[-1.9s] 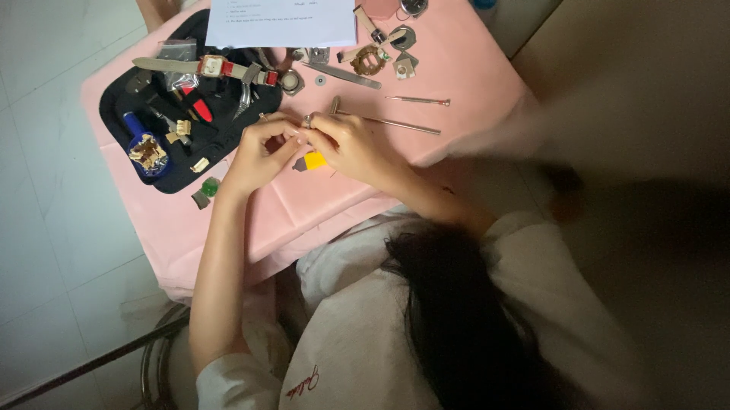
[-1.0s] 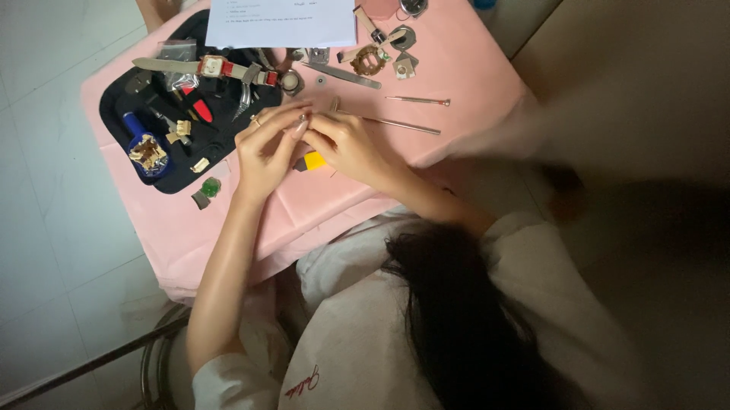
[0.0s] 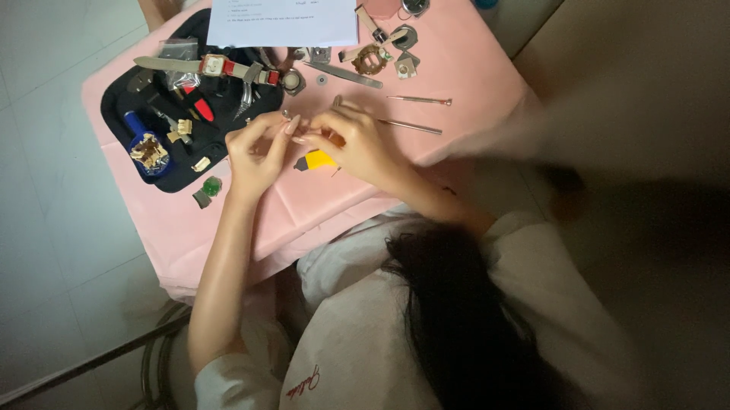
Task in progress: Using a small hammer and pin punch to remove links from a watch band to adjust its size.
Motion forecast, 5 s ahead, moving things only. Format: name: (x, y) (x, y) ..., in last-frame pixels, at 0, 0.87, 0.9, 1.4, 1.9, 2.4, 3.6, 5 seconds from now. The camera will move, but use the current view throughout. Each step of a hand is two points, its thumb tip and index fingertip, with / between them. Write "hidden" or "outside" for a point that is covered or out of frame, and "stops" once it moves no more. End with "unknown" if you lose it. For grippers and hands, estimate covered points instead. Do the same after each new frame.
small watchmaker's hammer: (388, 122) (378, 115) (377, 115) (371, 109) (339, 109) (322, 103) (314, 104) (311, 90)
right hand: (305, 135)/(310, 126) (408, 119)/(407, 112) (407, 120)/(405, 109) (399, 114)/(400, 117) (386, 112)/(379, 115) (371, 101)/(369, 102) (363, 103)/(360, 101) (367, 96)/(362, 96)

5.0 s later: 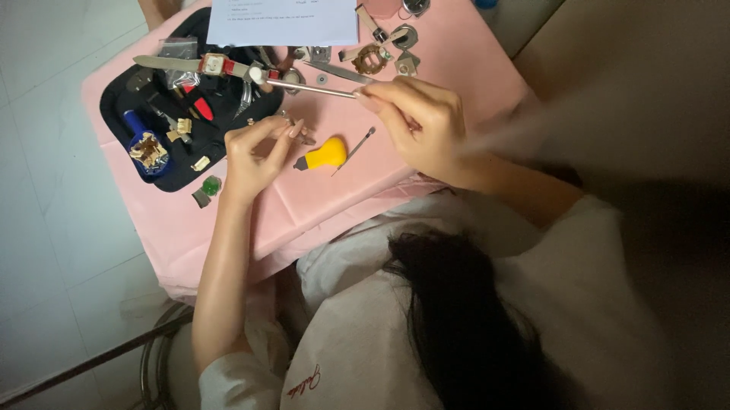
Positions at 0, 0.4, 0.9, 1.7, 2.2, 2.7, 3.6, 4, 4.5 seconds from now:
small watchmaker's hammer: (310, 89) (318, 96) (311, 94) (319, 106) (314, 107) (309, 95) (306, 98) (311, 108) (304, 99)
right hand: (366, 95)/(362, 95) (366, 98)/(364, 93) (368, 98)/(366, 94) (361, 104)/(355, 108) (358, 102)/(353, 105) (365, 98)/(357, 99) (358, 100)/(353, 100) (356, 106)/(352, 109) (355, 102)/(349, 99)

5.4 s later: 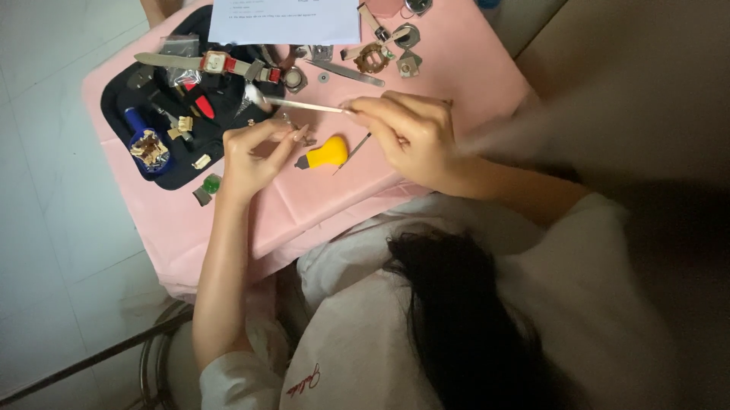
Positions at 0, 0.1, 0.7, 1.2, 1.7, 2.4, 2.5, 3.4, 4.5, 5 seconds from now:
small watchmaker's hammer: (303, 106) (311, 108) (302, 94) (297, 100) (304, 100) (343, 118) (357, 112) (361, 110) (323, 121) (321, 122)
right hand: (355, 108)/(346, 107) (356, 112)/(349, 115) (359, 102)/(349, 99) (355, 110)/(350, 106) (359, 107)/(348, 105) (371, 111)/(373, 109) (382, 107)/(382, 107) (392, 112)/(393, 121) (361, 125)/(357, 125) (358, 123)/(352, 125)

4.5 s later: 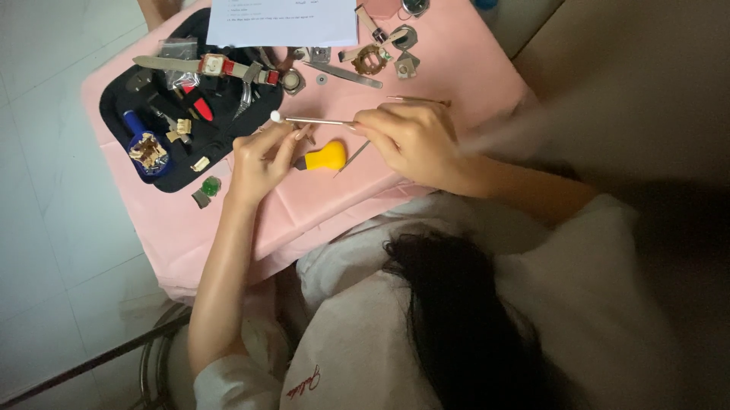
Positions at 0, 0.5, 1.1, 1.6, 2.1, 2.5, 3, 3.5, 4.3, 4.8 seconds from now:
small watchmaker's hammer: (322, 122) (319, 122) (311, 119) (322, 126) (317, 121) (305, 105) (270, 79) (285, 98) (270, 83) (277, 101)
metal pin punch: (297, 128) (295, 128) (296, 128) (297, 130) (293, 126) (289, 121) (278, 115) stops
left hand: (301, 131)/(305, 132) (302, 129)/(303, 134) (300, 131)/(299, 135) (302, 136)/(304, 138) (299, 130)/(301, 133) (290, 123)/(293, 130) (289, 120)/(287, 137) stops
right hand: (359, 125)/(356, 125) (356, 124)/(351, 125) (353, 123)/(345, 122) (365, 127)/(359, 125) (357, 128)/(351, 123) (352, 114)/(342, 110) (321, 91)/(315, 83) (321, 96)/(328, 107) (326, 83)/(322, 100) (317, 99)/(299, 97)

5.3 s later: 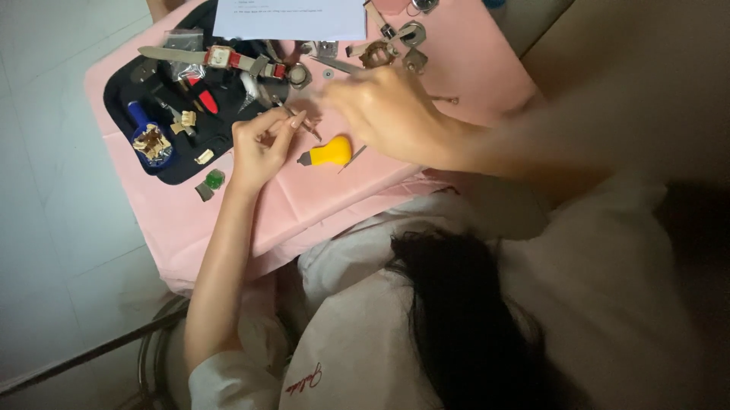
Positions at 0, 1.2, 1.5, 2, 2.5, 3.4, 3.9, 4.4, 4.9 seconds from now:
small watchmaker's hammer: (290, 96) (353, 103) stops
metal watch band piece: (316, 133) (316, 134) (313, 141) (311, 145) (312, 148) (312, 146) (312, 146) (308, 159) (308, 159)
left hand: (297, 116)/(293, 132) (317, 142)/(329, 123) (294, 120)/(295, 121) (311, 134)/(301, 154) (316, 136)/(299, 156) (311, 134)/(296, 153) stops
right hand: (333, 92)/(312, 96) (319, 126)/(315, 124) (317, 143)/(314, 145) (321, 157)/(319, 155) (315, 152)/(316, 149) (319, 150)/(315, 147) (320, 150)/(318, 148) (315, 156)/(319, 155) (308, 154)/(312, 155)

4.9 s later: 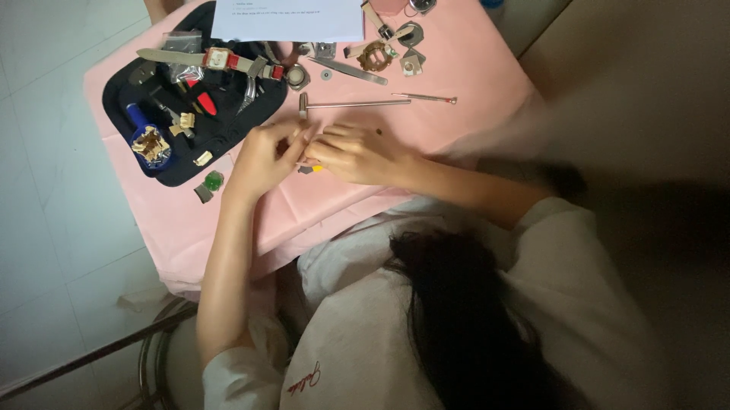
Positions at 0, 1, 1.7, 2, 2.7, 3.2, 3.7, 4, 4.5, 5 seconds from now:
small watchmaker's hammer: (350, 105) (350, 105) (346, 110) (345, 110) (326, 121) (325, 130) (324, 133) (324, 123) (322, 136) (323, 125)
metal pin punch: hidden (316, 137) (288, 137) stops
metal watch band piece: (307, 159) hidden (307, 142) stops
small precision screwdriver: (425, 97) (425, 97) (449, 97) (451, 101) (443, 104) stops
left hand: (306, 136)/(296, 152) (325, 150)/(316, 124) (291, 138)/(292, 134) stops
right hand: (307, 155)/(311, 155) (324, 137)/(322, 139) (373, 117)/(391, 109) (366, 117)/(376, 112) (384, 128)/(381, 135) (382, 138)/(381, 141) (377, 143)/(378, 146) (383, 137)/(381, 140) (376, 149)/(378, 154) (381, 139)/(380, 148)

